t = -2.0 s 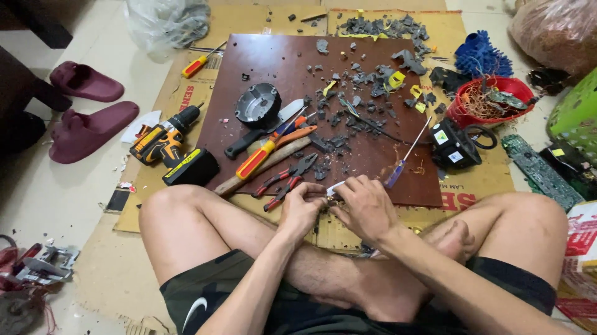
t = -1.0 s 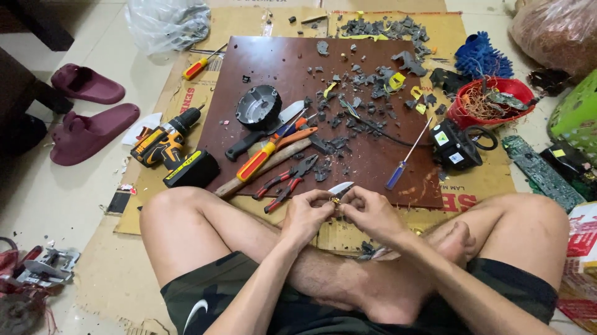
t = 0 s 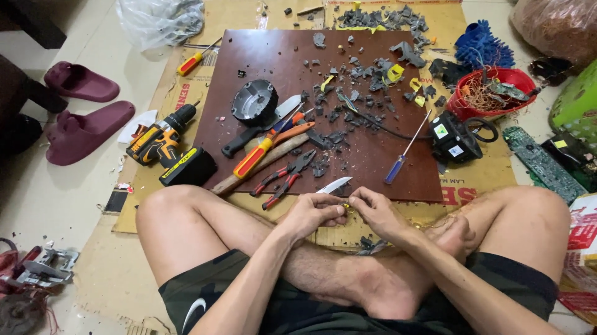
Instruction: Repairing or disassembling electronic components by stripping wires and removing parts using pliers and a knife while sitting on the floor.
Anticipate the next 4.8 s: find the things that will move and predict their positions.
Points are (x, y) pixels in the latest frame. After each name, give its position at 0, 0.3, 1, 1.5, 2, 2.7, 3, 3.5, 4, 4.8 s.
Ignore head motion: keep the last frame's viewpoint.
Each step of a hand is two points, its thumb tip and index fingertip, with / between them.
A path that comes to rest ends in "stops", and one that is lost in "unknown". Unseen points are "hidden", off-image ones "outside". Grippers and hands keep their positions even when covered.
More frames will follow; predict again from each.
small yellow-taped coil with trailing copper wire: (346, 206) (344, 205) (343, 202) (344, 200) (340, 202) (364, 190) (366, 187) (367, 181) (368, 178) (383, 173)
pliers with red and black handles: (288, 175) (288, 175) (288, 175) (288, 175) (288, 175) (288, 175) (299, 170) (339, 189) (339, 192) (336, 188)
left hand: (345, 211)/(344, 201) (341, 206)/(339, 201) (341, 204)/(341, 208) (339, 201)/(340, 208) (341, 208)/(341, 219) (293, 190)/(283, 175) (282, 180)/(278, 177) (315, 207)/(315, 194) (316, 208)/(319, 197) (334, 204)/(333, 215)
right hand: (352, 200)/(352, 209) (348, 208)/(352, 217) (349, 204)/(351, 209) (351, 206)/(354, 209) (345, 208)/(343, 205) (368, 190)/(366, 198) (370, 189)/(362, 198) (368, 188)/(365, 195) (371, 184)/(368, 192) (388, 170)/(380, 186)

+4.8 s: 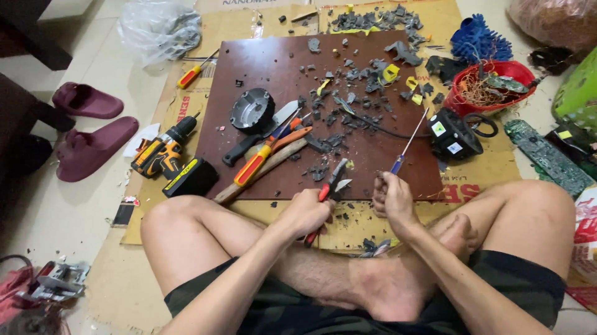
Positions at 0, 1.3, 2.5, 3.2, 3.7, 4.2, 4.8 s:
small yellow-taped coil with trailing copper wire: (379, 175) hidden (350, 181) (343, 183) (359, 184) (363, 185) (363, 180)
pliers with red and black handles: (326, 193) (321, 195) (290, 171) stops
left hand: (331, 208)/(330, 219) (323, 209)/(320, 214) (346, 184)/(349, 176) (338, 181)/(339, 185) (353, 190)/(360, 190) (355, 193)/(362, 192) (358, 191)/(363, 190)
right hand: (383, 172)/(377, 188) (494, 84)/(489, 80) (355, 180)/(352, 182) (361, 176)/(360, 180) (369, 173)/(367, 175) (386, 173)/(383, 176) (376, 172)/(384, 174)

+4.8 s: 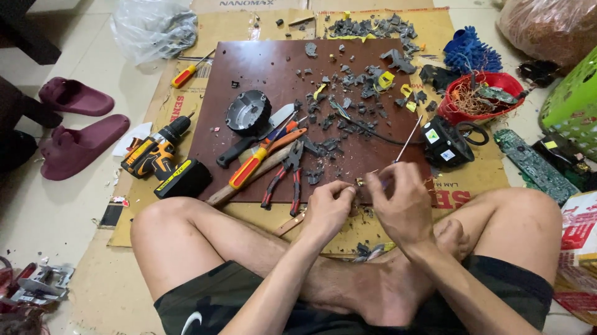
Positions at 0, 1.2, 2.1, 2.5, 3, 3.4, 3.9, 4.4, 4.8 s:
left hand: (354, 193)/(359, 192) (344, 198)/(353, 196) (346, 190)/(343, 187) (351, 198)/(352, 188) (348, 192)/(349, 190) (328, 185)/(323, 172) (358, 190)/(356, 188) (358, 199)/(350, 201) (346, 204)/(338, 211)
right hand: (372, 175)/(379, 177) (365, 190)/(367, 193) (350, 201)/(355, 205) (354, 202)/(353, 205) (350, 203)/(351, 204) (353, 197)/(352, 200) (358, 191)/(360, 196) (359, 212)/(355, 208) (348, 217)/(349, 208)

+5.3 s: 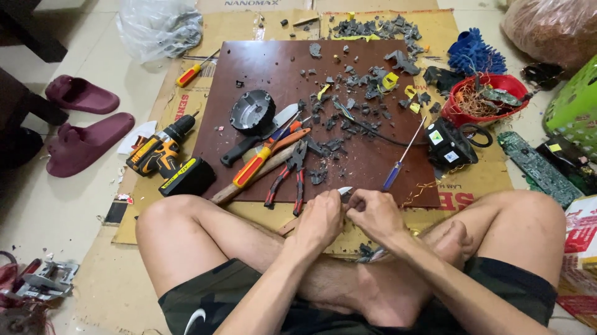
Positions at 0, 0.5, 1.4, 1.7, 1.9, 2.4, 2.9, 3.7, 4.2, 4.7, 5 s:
small yellow-taped coil with trailing copper wire: hidden hidden (350, 186) (354, 190) (350, 189) (351, 191) (348, 198) (352, 208) (351, 208) (359, 197) (358, 194)
left hand: (342, 206)/(335, 209) (337, 215)/(334, 211) (348, 193)/(345, 183) (351, 194)/(349, 187) (346, 192)/(353, 193) (351, 196)/(354, 192) (345, 202)/(348, 196) (346, 211)/(342, 210) (348, 211)/(340, 215) (351, 194)/(354, 207) (352, 193)/(359, 204)
right hand: (352, 214)/(348, 210) (349, 216)/(352, 211) (358, 194)/(354, 191) (360, 200)/(359, 196) (356, 196)/(357, 193) (360, 202)/(361, 195) (356, 206)/(360, 193) (358, 219)/(375, 212) (351, 216)/(372, 215) (357, 199)/(386, 207) (355, 200)/(384, 213)

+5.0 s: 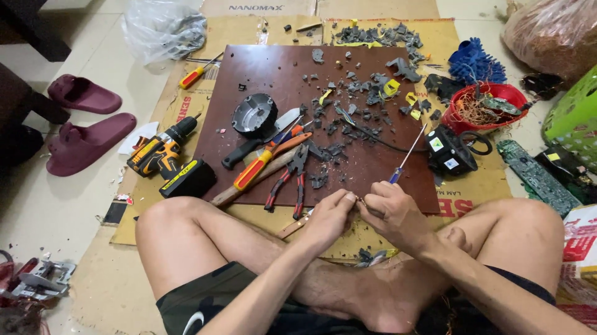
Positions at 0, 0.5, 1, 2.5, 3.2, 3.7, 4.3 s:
small yellow-taped coil with trailing copper wire: (359, 199) (352, 192) (337, 197) (350, 206) (335, 189) (344, 192) (370, 186)
left hand: (353, 198)/(359, 209) (346, 192)/(354, 200) (331, 194)/(345, 200) (351, 207)/(352, 201) (328, 188)/(329, 187) (340, 192)/(342, 189) (314, 201)/(288, 179)
right hand: (356, 205)/(385, 218) (360, 185)/(377, 196) (351, 198)/(355, 199) (349, 203)/(354, 214) (344, 200)/(355, 190) (351, 201)/(349, 195) (386, 182)/(377, 191)

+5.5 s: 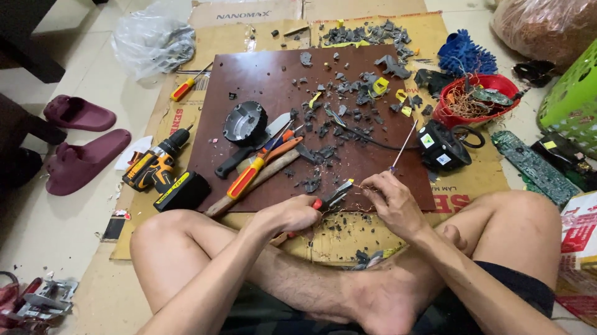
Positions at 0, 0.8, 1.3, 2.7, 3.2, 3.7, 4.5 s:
small yellow-taped coil with trailing copper wire: (351, 181) (351, 185) (349, 185) (309, 156) (328, 158) (346, 162) (361, 161)
pliers with red and black handles: (319, 204) (320, 209) (320, 208) (314, 189) (331, 190) (342, 194) (352, 192)
left hand: (316, 219)/(315, 223) (322, 223)/(318, 224) (323, 223)/(319, 226) (322, 195)/(324, 204) (338, 198)/(331, 198) (344, 214)/(344, 209) (353, 209)/(353, 212)
right hand: (365, 193)/(360, 188) (361, 199)/(354, 194) (359, 202)/(351, 199) (353, 221)/(350, 218) (329, 240)/(322, 219) (335, 241)/(337, 220) (339, 226)/(340, 228)

